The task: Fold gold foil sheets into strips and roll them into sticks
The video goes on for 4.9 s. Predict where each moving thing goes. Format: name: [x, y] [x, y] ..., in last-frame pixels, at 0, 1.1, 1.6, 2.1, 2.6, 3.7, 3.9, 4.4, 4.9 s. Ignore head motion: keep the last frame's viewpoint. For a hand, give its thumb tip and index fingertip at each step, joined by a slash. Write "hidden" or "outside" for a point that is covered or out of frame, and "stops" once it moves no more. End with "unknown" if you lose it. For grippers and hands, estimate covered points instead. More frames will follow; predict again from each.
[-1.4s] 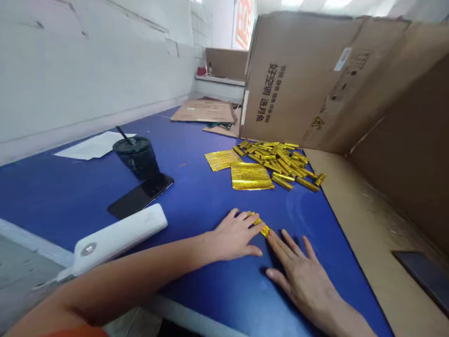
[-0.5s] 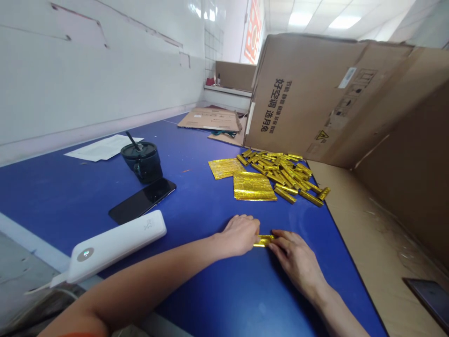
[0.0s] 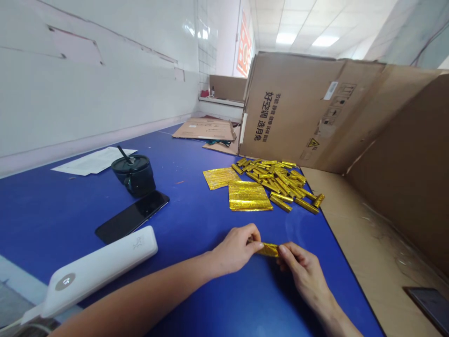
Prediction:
folded gold foil strip: [269, 250] [266, 265] [268, 264] [266, 247] [267, 242] [263, 251] stops
left hand: [261, 244]/[260, 245] [270, 248]/[266, 250] [266, 242]/[263, 250] [260, 230]/[258, 237] [258, 233]/[258, 235] [254, 251]/[256, 253] [258, 260]/[259, 253] [258, 285]/[260, 249] [259, 292]/[260, 249]
right hand: [279, 247]/[278, 262] [268, 259]/[269, 279] [269, 256]/[269, 275] [268, 258]/[276, 279] [275, 253]/[273, 264] [266, 269]/[260, 260] [266, 270]/[261, 259] [266, 272]/[261, 262] [267, 296]/[264, 261]

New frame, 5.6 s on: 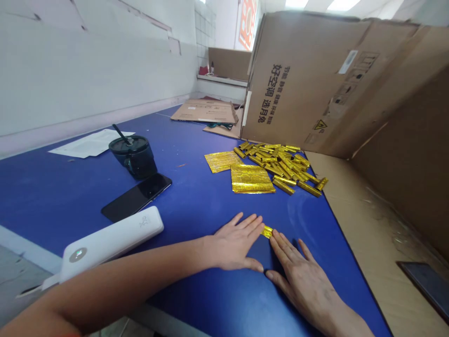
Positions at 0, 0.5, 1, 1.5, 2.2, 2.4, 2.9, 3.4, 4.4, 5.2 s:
left hand: [266, 272]/[267, 226] [259, 267]/[261, 224] [259, 253]/[260, 226] [258, 230]/[259, 221] [257, 231]/[255, 231] [257, 232]/[254, 231] [256, 224]/[253, 227] [256, 222]/[252, 222] [256, 224]/[254, 220] [260, 250]/[263, 233]
right hand: [269, 270]/[268, 239] [249, 263]/[252, 227] [275, 255]/[269, 238] [274, 233]/[269, 234] [275, 241]/[270, 238] [276, 237]/[271, 236] [276, 232]/[274, 236] [277, 233]/[278, 240] [272, 244]/[270, 246] [262, 250]/[264, 245]

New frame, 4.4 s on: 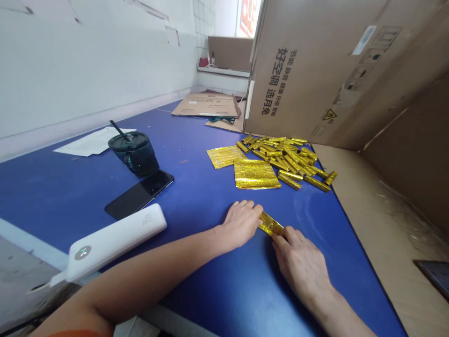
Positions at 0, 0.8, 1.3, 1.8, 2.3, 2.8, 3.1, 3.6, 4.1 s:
folded gold foil strip: [271, 226] [269, 226] [265, 221] [262, 224] [265, 231] [272, 243] [270, 244] [271, 236] [266, 235]
left hand: [260, 221]/[258, 217] [265, 248]/[268, 231] [257, 229]/[262, 216] [263, 228]/[263, 215] [261, 231]/[258, 226] [269, 238]/[269, 230] [264, 236]/[265, 235] [262, 224]/[261, 223] [258, 224]/[256, 224]
right hand: [278, 242]/[276, 244] [267, 248]/[269, 243] [250, 266]/[254, 239] [239, 294]/[241, 245] [283, 230]/[280, 222] [280, 229]/[283, 245] [278, 232]/[278, 242] [281, 228]/[280, 235] [278, 231]/[278, 236]

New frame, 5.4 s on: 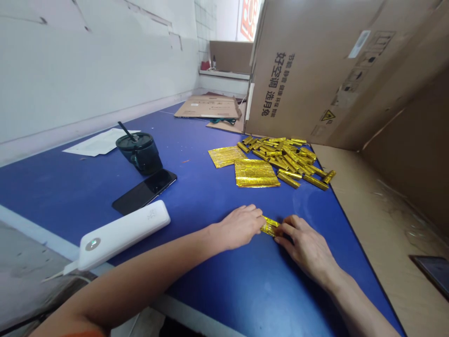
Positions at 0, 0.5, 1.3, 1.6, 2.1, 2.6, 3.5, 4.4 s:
left hand: [260, 232]/[258, 230] [261, 221]/[258, 227] [259, 217]/[262, 220] [260, 217]/[262, 221] [262, 222]/[264, 224] [265, 237]/[276, 227] [260, 259]/[272, 231] [263, 259]/[270, 227]
right hand: [280, 236]/[276, 235] [281, 228]/[278, 232] [281, 227]/[278, 231] [278, 228]/[278, 233] [283, 226]/[279, 228] [286, 231]/[277, 223] [279, 235]/[269, 220] [279, 236]/[269, 221]

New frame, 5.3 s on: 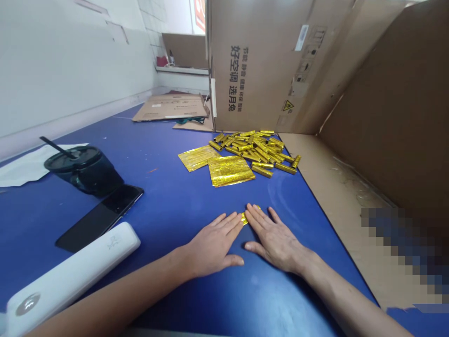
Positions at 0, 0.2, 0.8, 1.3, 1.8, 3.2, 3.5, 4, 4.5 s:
left hand: [245, 266]/[246, 223] [245, 265]/[245, 224] [253, 251]/[249, 211] [247, 256]/[247, 218] [252, 271]/[246, 224] [245, 249]/[242, 218] [279, 259]/[266, 210] [242, 259]/[240, 215] [244, 256]/[240, 214]

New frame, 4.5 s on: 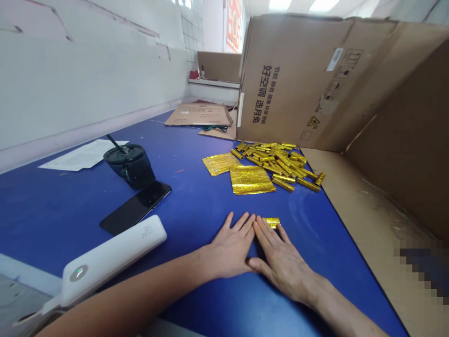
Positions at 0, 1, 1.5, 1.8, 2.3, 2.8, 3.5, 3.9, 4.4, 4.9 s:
left hand: [263, 268]/[261, 224] [260, 226]/[255, 229] [260, 226]/[256, 227] [260, 223]/[257, 228] [259, 224]/[257, 221] [258, 222]/[257, 219] [266, 215]/[267, 217] [277, 227]/[273, 209] [283, 235]/[277, 233] [275, 214]/[270, 225]
right hand: [251, 260]/[253, 223] [276, 230]/[270, 229] [277, 228]/[273, 231] [277, 227]/[277, 235] [278, 228]/[277, 233] [279, 229]/[278, 231] [282, 229]/[281, 237] [274, 240]/[282, 257] [273, 241]/[274, 259] [273, 242]/[273, 259]

